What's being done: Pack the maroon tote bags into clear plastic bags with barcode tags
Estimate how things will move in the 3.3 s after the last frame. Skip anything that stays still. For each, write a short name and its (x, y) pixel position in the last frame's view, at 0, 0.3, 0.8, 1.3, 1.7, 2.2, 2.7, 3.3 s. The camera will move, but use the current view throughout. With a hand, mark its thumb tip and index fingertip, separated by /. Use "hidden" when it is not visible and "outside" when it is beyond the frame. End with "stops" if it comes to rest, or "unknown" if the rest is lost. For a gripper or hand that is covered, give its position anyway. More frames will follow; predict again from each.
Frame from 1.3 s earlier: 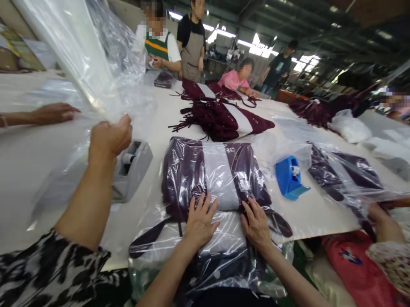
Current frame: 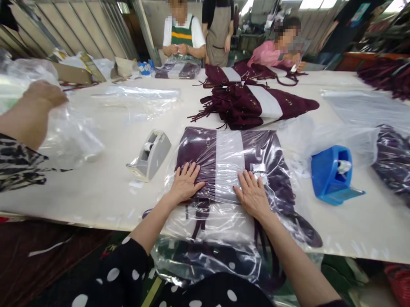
clear plastic packing bag: (228, 196) (229, 196) (228, 198) (228, 197) (227, 206) (221, 221) (212, 222) (213, 211)
left hand: (204, 182)/(200, 165) (204, 182)/(200, 166) (179, 182)/(175, 168) (149, 229)/(138, 221) (142, 231)/(129, 223) (152, 256)/(160, 248) (122, 288)/(124, 280) outside
right hand: (235, 187)/(239, 173) (235, 187)/(239, 173) (239, 186)/(242, 173) (218, 240)/(212, 226) (201, 258)/(190, 247) outside (166, 239)/(165, 233) (167, 206)/(164, 200)

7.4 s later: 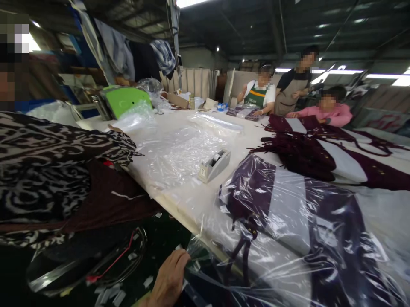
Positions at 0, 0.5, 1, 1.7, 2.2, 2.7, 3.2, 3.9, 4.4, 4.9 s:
white barcode label strip: hidden hidden hidden (195, 178) (196, 175) (193, 172) (194, 172) (210, 186) (259, 219) (291, 235)
single white barcode sticker: hidden hidden hidden hidden hidden hidden hidden (218, 180) (260, 210) (280, 230)
left hand: (178, 263)/(192, 259) (162, 269)/(180, 254) (189, 183)/(190, 181) (198, 182)/(195, 175) (200, 181)/(195, 176) (194, 177)/(189, 172) (193, 177)/(189, 173) (206, 198)/(201, 182) (258, 216)/(253, 215) (283, 245)/(281, 238)

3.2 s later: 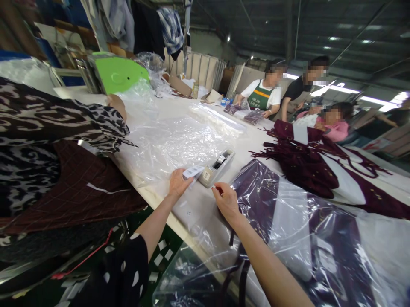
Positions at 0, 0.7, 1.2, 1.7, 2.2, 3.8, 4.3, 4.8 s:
white barcode label strip: (193, 172) (219, 200) (280, 256) (321, 285) (317, 288) (195, 178) (196, 172) (199, 170)
single white barcode sticker: hidden (228, 192) (277, 238) (301, 268) (293, 270) (287, 260) (293, 266) (301, 273)
left hand: (192, 178)/(187, 172) (210, 213)/(207, 192) (278, 248)/(268, 243) (309, 293)/(301, 278) (298, 282)/(289, 283) (194, 180)/(189, 167) (193, 172)/(194, 166) (197, 175)/(194, 173)
right hand: (215, 188)/(214, 186) (227, 198)/(222, 195) (285, 256)/(300, 234) (301, 283)/(299, 257) (299, 282)/(285, 265) (297, 268)/(279, 255) unknown

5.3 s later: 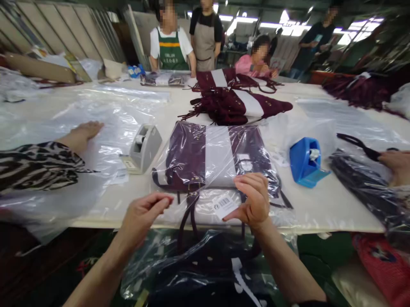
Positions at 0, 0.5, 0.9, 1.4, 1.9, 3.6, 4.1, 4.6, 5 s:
single white barcode sticker: (225, 205) (214, 214) (212, 206) (211, 203) (208, 199) (196, 133) stops
left hand: (167, 199)/(169, 200) (212, 207)/(209, 214) (208, 203)/(203, 210) (206, 202)/(201, 208) (204, 200)/(198, 207) (196, 136)/(191, 136) (193, 138)/(199, 136) (205, 144)/(201, 137) (197, 160)/(195, 149)
right hand: (222, 216)/(235, 186) (214, 218)/(223, 199) (211, 209)/(219, 195) (211, 207)/(218, 194) (208, 206)/(214, 191) (249, 196)/(249, 188) unknown

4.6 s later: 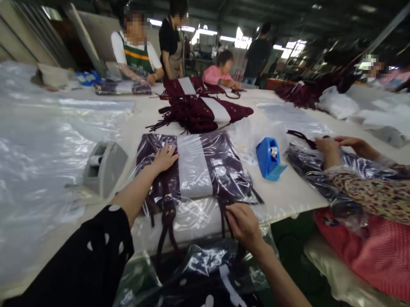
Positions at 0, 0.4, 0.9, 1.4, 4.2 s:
left hand: (178, 156)/(173, 149) (171, 175)/(168, 164) outside (123, 302)/(122, 295) (306, 261)/(284, 250)
right hand: (231, 215)/(226, 210) (251, 224)/(249, 215) (257, 246)/(258, 232) (262, 245)/(261, 235) unknown

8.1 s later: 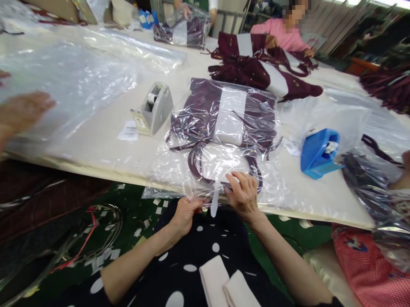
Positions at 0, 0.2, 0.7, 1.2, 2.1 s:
right hand: (230, 188)/(226, 179) (224, 205)/(215, 201) (212, 194)/(214, 185) (214, 188)/(214, 183) (223, 215)/(214, 205)

